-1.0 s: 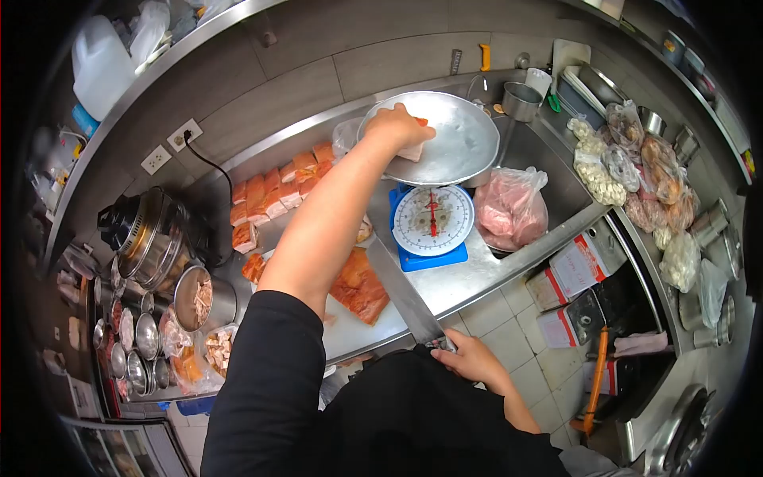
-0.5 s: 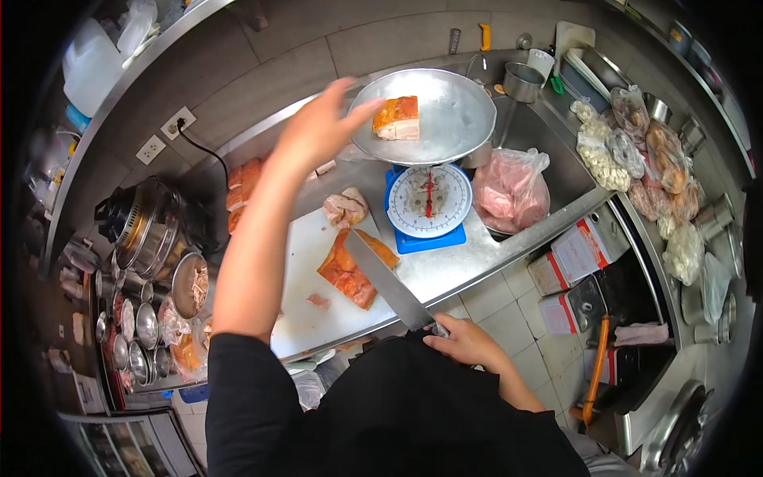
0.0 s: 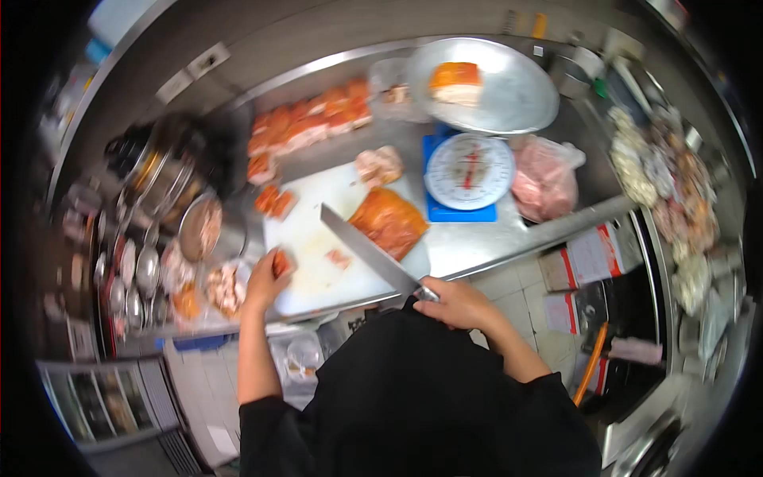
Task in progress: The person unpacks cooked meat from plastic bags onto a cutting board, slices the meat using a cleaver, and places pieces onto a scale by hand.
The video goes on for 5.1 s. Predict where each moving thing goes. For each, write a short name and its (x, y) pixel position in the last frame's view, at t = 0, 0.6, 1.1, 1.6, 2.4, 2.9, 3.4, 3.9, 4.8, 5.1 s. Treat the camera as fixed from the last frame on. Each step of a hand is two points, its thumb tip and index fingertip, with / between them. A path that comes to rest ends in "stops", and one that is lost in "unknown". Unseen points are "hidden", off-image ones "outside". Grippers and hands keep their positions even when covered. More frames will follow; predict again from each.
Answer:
steel cleaver: (374, 256) (401, 257) (452, 257) (457, 258) (449, 264) (423, 269) (359, 257) (341, 256) (303, 266) (292, 262)
small reddish piece of roast pork: (280, 262) (358, 77) (502, 86) (488, 100) (495, 100) (505, 68) (298, 245) (307, 258) (305, 265) (305, 265)
left hand: (288, 274)/(276, 246) (376, 97)/(364, 55) (529, 76)/(507, 74) (518, 88)/(483, 78) (528, 89)/(500, 60) (495, 83)/(504, 55) (305, 254)/(289, 232) (302, 263)/(293, 250) stops
right hand: (417, 302)/(423, 296) (439, 315)/(442, 306) (478, 318)/(480, 307) (482, 315)/(484, 305) (478, 322)/(480, 312) (463, 320)/(469, 309) (387, 289)/(396, 282) (375, 295)/(387, 285) (333, 305)/(344, 292) (319, 297)/(330, 286)

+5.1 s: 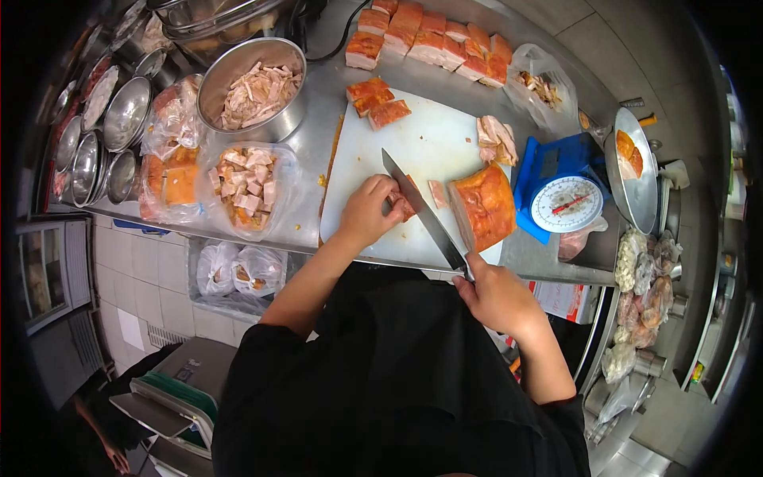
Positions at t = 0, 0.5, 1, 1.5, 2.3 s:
steel cleaver: (423, 212) (405, 185) (402, 183) (436, 233) (423, 231)
small reddish piece of roast pork: (402, 207) (401, 205) (400, 203) (348, 196) (442, 158)
left hand: (399, 199)/(395, 186) (400, 198)/(395, 185) (400, 197)/(395, 183) (340, 195)/(326, 179) (438, 157)/(429, 128)
right hand: (459, 277)/(473, 268) (435, 243)/(445, 234) (431, 239)/(438, 227) (467, 284)/(475, 271) (462, 270)/(474, 256)

